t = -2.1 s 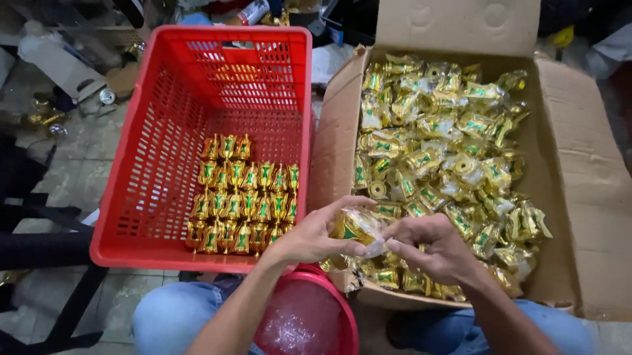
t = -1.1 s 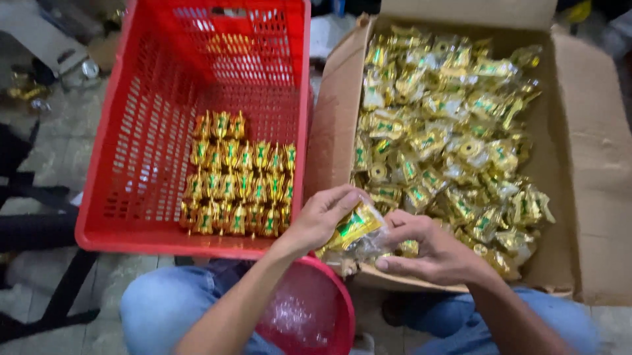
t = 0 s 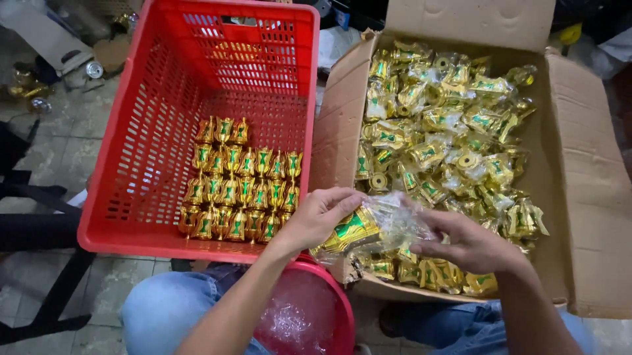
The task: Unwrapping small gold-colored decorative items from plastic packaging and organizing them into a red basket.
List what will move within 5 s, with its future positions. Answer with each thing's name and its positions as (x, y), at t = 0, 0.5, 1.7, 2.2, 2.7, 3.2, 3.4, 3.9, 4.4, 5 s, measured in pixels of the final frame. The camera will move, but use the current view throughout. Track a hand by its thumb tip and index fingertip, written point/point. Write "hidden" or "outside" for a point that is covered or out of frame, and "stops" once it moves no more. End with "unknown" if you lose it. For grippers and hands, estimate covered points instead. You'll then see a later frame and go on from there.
gold trophy cup with green emblem: (354, 229) (362, 219) (360, 216) (373, 210) (366, 211) (348, 210) (349, 213) (349, 228) (355, 221) (356, 224)
clear plastic wrapper: (390, 221) (402, 221) (394, 223) (407, 209) (402, 214) (382, 217) (386, 217) (382, 228) (395, 223) (397, 230)
left hand: (358, 201)/(366, 196) (386, 243)/(375, 183) (350, 198)/(355, 194) (357, 203)/(362, 197) (332, 171)/(338, 176) (299, 164)/(309, 164) (301, 163)/(311, 163) (317, 169)/(325, 177) (361, 195)/(360, 204) (358, 197)/(359, 200)
right hand: (415, 249)/(404, 235) (423, 231)/(406, 230) (383, 245)/(390, 252) (396, 217)/(396, 199) (400, 218)/(406, 185) (390, 225)/(379, 222) (393, 225)/(375, 197) (394, 233)/(370, 226) (401, 228)/(389, 226) (404, 234)/(393, 214)

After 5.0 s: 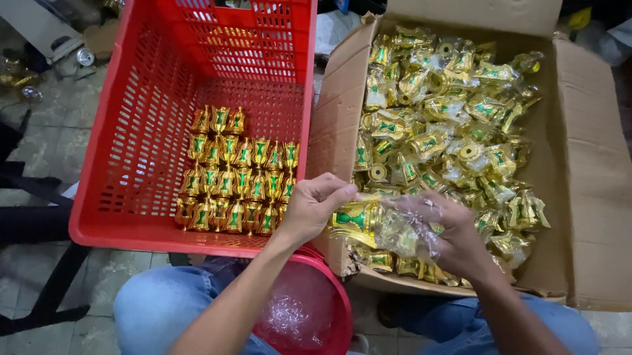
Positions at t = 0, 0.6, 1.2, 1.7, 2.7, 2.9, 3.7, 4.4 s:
gold trophy cup with green emblem: (355, 220) (355, 213) (361, 215) (360, 214) (355, 207) (361, 207) (392, 200) (397, 203)
clear plastic wrapper: (397, 225) (391, 216) (400, 216) (398, 217) (378, 207) (379, 208) (356, 194) (360, 210)
left hand: (357, 192)/(358, 195) (342, 181)/(343, 187) (346, 180)/(346, 194) (333, 168)/(338, 184) (312, 161)/(327, 173) (304, 160)/(320, 171) (328, 167)/(311, 150) (367, 216)/(349, 196)
right hand: (404, 229)/(392, 209) (399, 220)/(380, 201) (414, 217)/(395, 204) (408, 220)/(394, 201) (365, 231)/(370, 235) (374, 219)/(375, 204) (412, 216)/(410, 197) (414, 227)/(405, 191)

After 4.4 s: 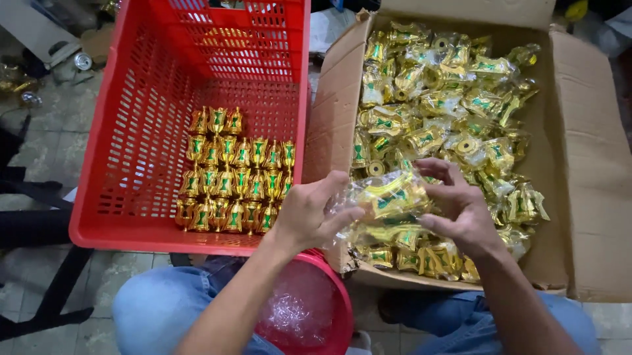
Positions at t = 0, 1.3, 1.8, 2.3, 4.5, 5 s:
gold trophy cup with green emblem: (394, 199) (436, 187) (430, 160) (416, 155) (262, 128) (239, 117)
clear plastic wrapper: (357, 207) (364, 262) (309, 300) (304, 295) hidden hidden
left hand: (364, 213)/(346, 193) (364, 264)/(371, 230) (316, 333)/(340, 304) (320, 299)/(320, 300) unknown
right hand: (411, 223)/(402, 187) (450, 192)/(441, 182) (449, 152)/(453, 129) (435, 148)/(435, 119) (267, 125)/(282, 123) (250, 110)/(277, 102)

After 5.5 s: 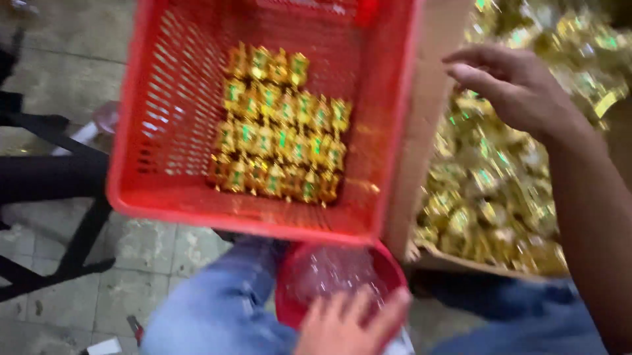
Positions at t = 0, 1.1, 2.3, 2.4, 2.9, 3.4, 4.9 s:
gold trophy cup with green emblem: hidden (504, 210) (456, 212) (453, 211) (435, 199) (456, 204) (441, 195)
clear plastic wrapper: hidden (506, 211) (468, 216) (465, 214) (445, 201) (471, 206) (481, 207)
left hand: (388, 354)/(397, 289) (442, 230)/(442, 221) (470, 247)/(460, 204) (469, 246)/(455, 198) (433, 228)/(430, 174) (452, 244)/(444, 181) (454, 234)/(467, 166)
right hand: (460, 75)/(449, 64) (501, 226)/(510, 212) (489, 249)/(507, 261) (482, 248)/(488, 245) (459, 241)/(442, 215) (495, 216)/(482, 229) (474, 213)/(488, 223)

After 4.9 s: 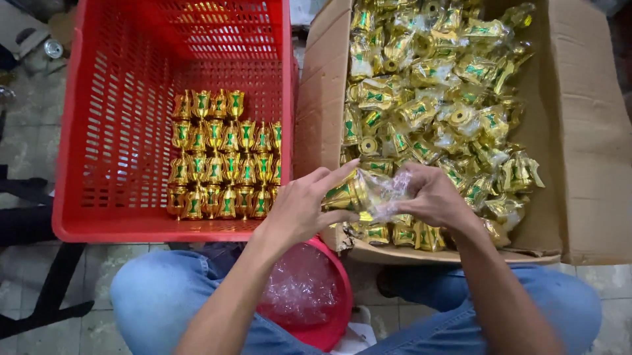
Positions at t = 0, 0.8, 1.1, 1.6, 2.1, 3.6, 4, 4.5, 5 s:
gold trophy cup with green emblem: (348, 191) (357, 212) (349, 210) (341, 213) (347, 195) (333, 177) stops
clear plastic wrapper: (381, 194) (396, 212) (390, 205) (381, 205) (380, 201) (368, 183) (371, 186) (361, 188) (370, 182)
left hand: (358, 220)/(356, 162) (371, 242)/(366, 176) (339, 202)/(348, 186) (332, 198)/(341, 194) (357, 203)/(350, 181) (304, 151)/(311, 168) (303, 150)/(313, 164) (293, 151)/(307, 160) (297, 150)/(308, 159)
right hand: (383, 202)/(398, 208) (392, 225)/(392, 219) (401, 214)/(381, 196) (376, 207)/(366, 207) (355, 220)/(365, 172) (390, 223)/(361, 196) (389, 212)/(363, 202) (372, 212)/(348, 223) (403, 212)/(379, 147)

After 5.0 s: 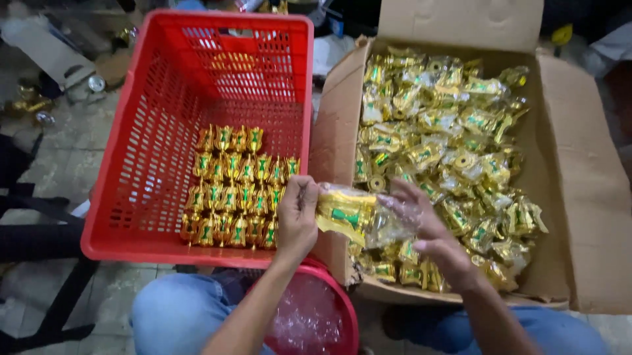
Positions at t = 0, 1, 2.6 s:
gold trophy cup with green emblem: (346, 215) (350, 220) (351, 231)
clear plastic wrapper: (379, 218) (377, 224) (379, 233)
left hand: (313, 184)/(322, 194) (319, 188)/(328, 199) (327, 185)/(328, 212)
right hand: (410, 248)/(388, 186) (367, 243)/(377, 223) (362, 265)/(379, 230)

